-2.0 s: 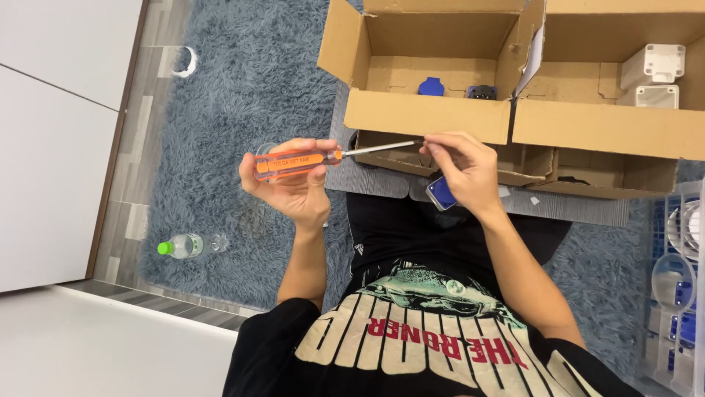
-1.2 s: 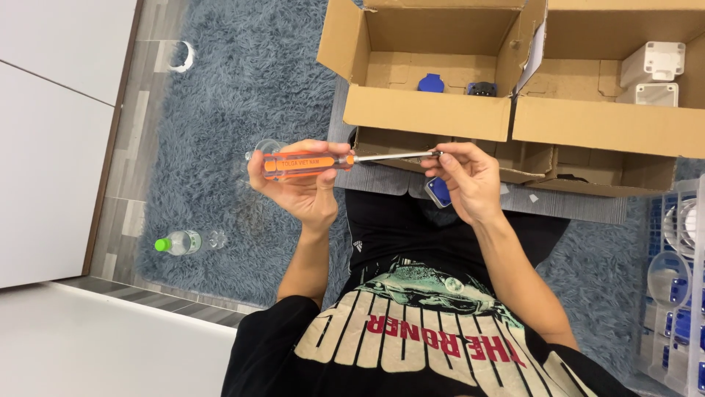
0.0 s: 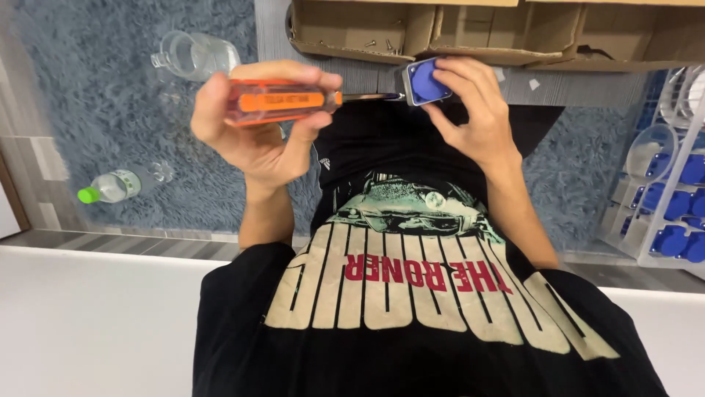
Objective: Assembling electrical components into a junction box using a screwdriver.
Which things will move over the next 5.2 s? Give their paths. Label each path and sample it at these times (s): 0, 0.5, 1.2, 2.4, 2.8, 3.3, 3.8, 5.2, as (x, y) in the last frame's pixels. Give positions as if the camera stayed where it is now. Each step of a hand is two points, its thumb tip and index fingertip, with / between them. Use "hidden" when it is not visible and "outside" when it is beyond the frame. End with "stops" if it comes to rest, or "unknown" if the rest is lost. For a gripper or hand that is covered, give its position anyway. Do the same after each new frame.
orange-handled screwdriver: (303, 100) (374, 90) (441, 94) (444, 89) (454, 96) (441, 92) (445, 67) (439, 94)
assembled white box with blue socket: (425, 82) (424, 81) (440, 85) (429, 74) (434, 81) (428, 73) stops
left hand: (319, 112)/(217, 83) (391, 103)/(352, 58) (446, 92)/(496, 66) (466, 111)/(488, 43) (448, 85)/(504, 48) (465, 116)/(485, 45) (458, 84)/(482, 15) (461, 123)/(490, 41)

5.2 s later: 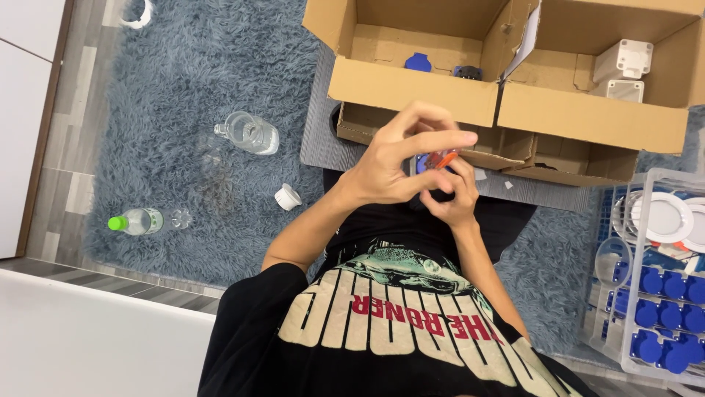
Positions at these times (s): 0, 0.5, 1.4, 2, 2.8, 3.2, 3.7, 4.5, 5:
orange-handled screwdriver: (441, 160) (442, 157) (443, 160) (438, 157) (422, 232) (417, 255) (415, 229) (418, 233) (418, 233)
assembled white box with blue socket: (427, 167) (427, 166) (431, 173) (426, 168) (426, 166) (429, 167) (438, 175) (430, 210) (426, 211)
left hand: (454, 179)/(471, 134) (447, 165)/(464, 131) (439, 160)/(464, 134) (444, 169)/(455, 131) (434, 216)/(450, 214) (405, 242)/(433, 258) (408, 229)/(429, 233) (415, 213)/(424, 182) (418, 213)/(430, 192)
right hand: (420, 182)/(437, 168) (420, 182)/(438, 170) (418, 182)/(436, 169) (418, 182)/(436, 167) (419, 184)/(434, 165) (413, 181)/(435, 164) (427, 187)/(456, 167) (433, 236)/(453, 182) (424, 231)/(437, 196)

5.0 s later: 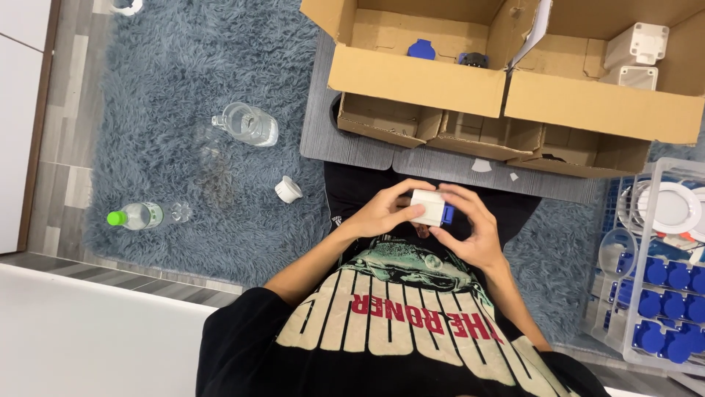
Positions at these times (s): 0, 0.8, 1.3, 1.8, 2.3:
left hand: (423, 210)/(434, 189) (428, 220)/(432, 182) (432, 225)/(438, 185) (427, 219)/(431, 177) (431, 237)/(438, 194)
right hand: (429, 229)/(442, 192) (442, 227)/(458, 179) (442, 226)/(453, 193) (436, 223)/(448, 189) (451, 214)/(448, 183)

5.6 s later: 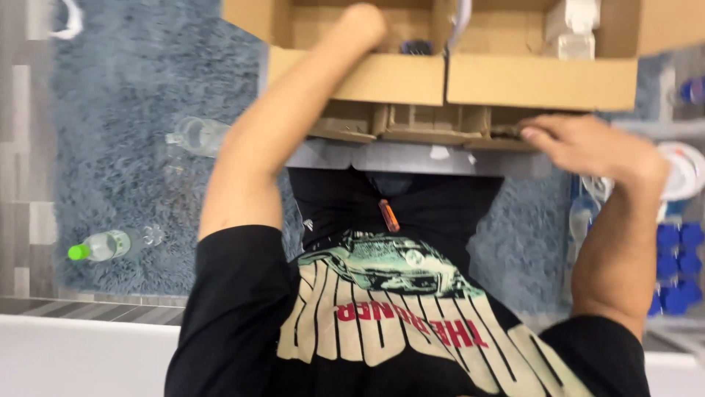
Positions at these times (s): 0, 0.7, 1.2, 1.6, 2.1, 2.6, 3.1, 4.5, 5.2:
blue socket with black back: hidden (360, 125) (387, 179) (390, 168) (387, 161) (387, 153) (387, 153) (396, 161) (395, 165)
black rubber gasket: hidden hidden hidden (498, 128) (461, 160) (394, 170) (392, 159) (395, 162) (394, 165)
left hand: (400, 41)/(388, 25) (391, 139)/(375, 118) (401, 202)/(395, 182) (399, 190)/(396, 166) (400, 184)/(395, 159) (390, 182)/(397, 181) (382, 169)/(389, 172) (387, 168)/(391, 168) (398, 185)/(392, 151)
right hand: (523, 132)/(517, 128) (502, 127)/(506, 137) (481, 138)/(482, 135) (502, 123)/(497, 110) (489, 160)/(489, 156) (407, 176)/(402, 182) (405, 171)/(404, 171) (408, 170)/(408, 169) (411, 174)/(406, 173)

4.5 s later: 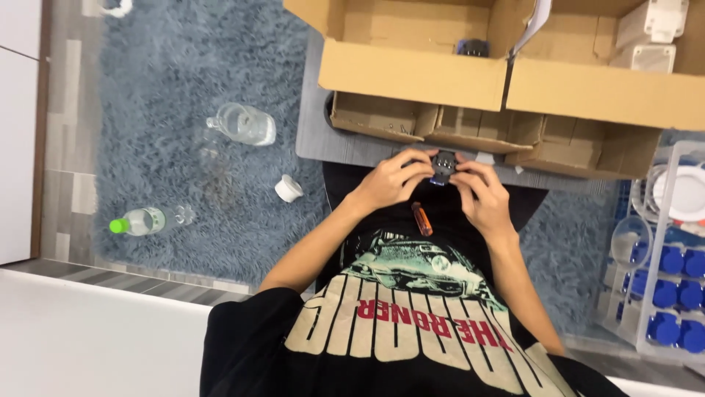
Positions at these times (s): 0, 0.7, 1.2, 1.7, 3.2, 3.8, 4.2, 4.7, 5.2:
blue socket with black back: (442, 167) (439, 170) (440, 170) (442, 177) (447, 197) (436, 199) (424, 194) (416, 187) (412, 175)
black rubber gasket: (442, 168) (440, 169) (441, 170) (443, 177) (448, 198) (437, 198) (426, 193) (417, 186) (413, 175)
white junction box: (647, 58) (647, 58) (647, 58) (647, 58) (647, 58) (641, 55) (637, 53) (657, 98) (487, 167)
left hand: (431, 172)/(435, 173) (439, 191)/(438, 155) (439, 189)/(436, 152) (441, 192)/(442, 159) (445, 245)/(454, 177) (438, 222)/(434, 176) (430, 219)/(425, 172) (421, 211)/(416, 163) (422, 196)/(415, 151)
right hand: (452, 176)/(452, 176) (454, 181)/(449, 179) (452, 180)/(449, 180) (465, 174)/(459, 167) (467, 188)/(463, 182) (633, 50)/(695, 32) (628, 58)/(653, 71) (652, 110)/(662, 118) (474, 189)/(510, 154)

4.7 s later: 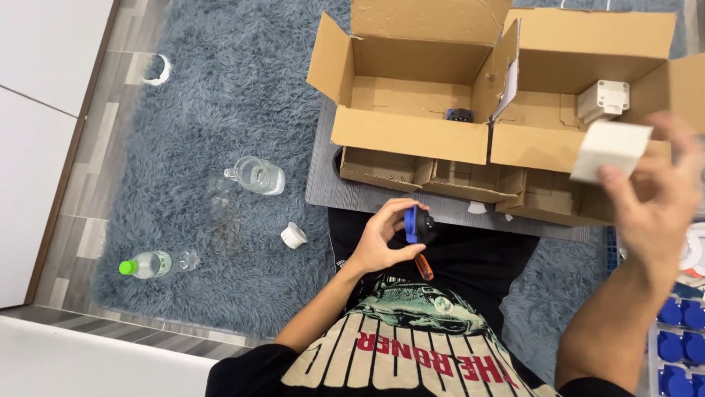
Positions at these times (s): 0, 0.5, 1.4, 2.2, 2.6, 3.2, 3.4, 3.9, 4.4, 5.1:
blue socket with black back: (419, 225) (414, 215) (438, 231) (424, 225) (434, 219) (439, 214) (440, 213) (441, 213) (441, 214) (423, 221)
white junction box: (610, 152) (480, 210) (449, 226) (427, 213) (436, 209) (437, 204) (438, 204) (439, 204) (439, 205) (430, 212)
small cardboard tray: (562, 198) (562, 198) (562, 198) (562, 198) (562, 198) (562, 198) (562, 198) (575, 201) stops
left hand: (424, 248)/(418, 205) (424, 234)/(417, 195) (443, 250)/(441, 214) (434, 228)/(429, 202) (447, 225)/(438, 197) (453, 221)/(439, 193) (453, 220)/(440, 193) (454, 221)/(442, 193) (455, 221)/(441, 193) (438, 222)/(435, 199)
right hand: (608, 162)/(618, 168) (470, 229)/(499, 199) (435, 245)/(449, 212) (462, 192)/(466, 172) (439, 174)/(438, 189) (444, 178)/(475, 203) (446, 174)/(474, 198) (428, 172)/(439, 171) (433, 176)/(449, 184) (464, 220)/(467, 205)

